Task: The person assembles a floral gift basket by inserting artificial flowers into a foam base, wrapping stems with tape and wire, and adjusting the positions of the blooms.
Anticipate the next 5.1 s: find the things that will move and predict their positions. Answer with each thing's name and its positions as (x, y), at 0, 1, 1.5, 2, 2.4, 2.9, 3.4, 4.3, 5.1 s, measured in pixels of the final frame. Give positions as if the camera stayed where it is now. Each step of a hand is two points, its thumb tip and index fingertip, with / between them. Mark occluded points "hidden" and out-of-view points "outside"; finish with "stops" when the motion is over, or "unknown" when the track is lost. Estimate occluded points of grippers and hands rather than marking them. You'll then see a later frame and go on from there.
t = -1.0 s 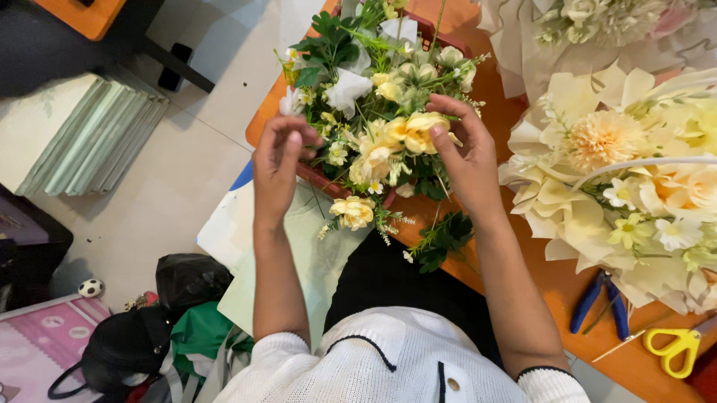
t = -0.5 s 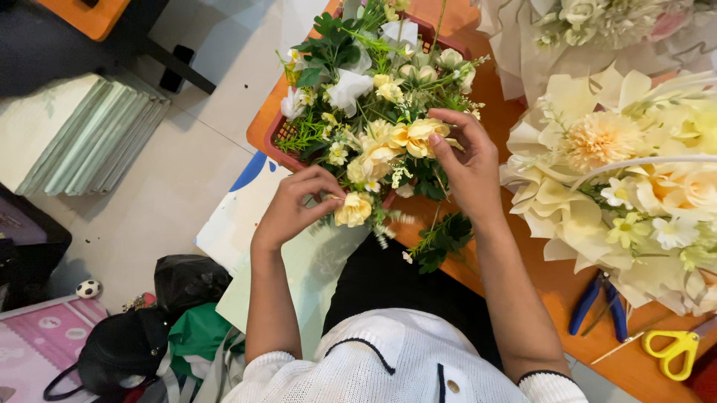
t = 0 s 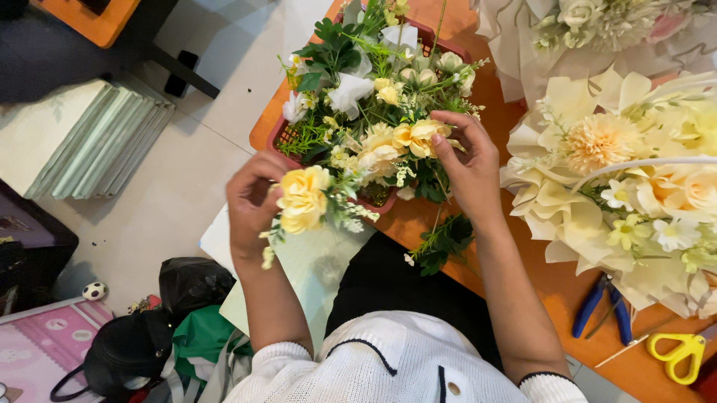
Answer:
yellow flower sprig with small white buds: (304, 198) (370, 96) (375, 99) (377, 118) stops
yellow double-bloom flower stem: (422, 137) (417, 141) (409, 158) (420, 158) stops
dark green leaf sprig: (443, 243) (443, 243) (443, 243) (443, 243) (443, 243) (447, 247) (470, 237) stops
cream daisy-like flower: hidden hidden hidden hidden hidden hidden (463, 157) (450, 123) (458, 116)
left hand: (288, 190)/(290, 181) (344, 82)/(349, 82) (348, 84)/(351, 84) (335, 100)/(361, 106) (311, 114)/(328, 102) (314, 143)/(325, 134) (319, 135)/(330, 133) (359, 160)/(361, 153) (379, 153)/(384, 142)
right hand: (436, 134)/(436, 113) (426, 146)/(436, 118) (424, 160)/(429, 139) (486, 214)/(485, 212) (542, 253)/(532, 259) (448, 213)/(451, 200) (459, 191)/(465, 175) (449, 142)/(458, 107) (458, 137)/(451, 149)

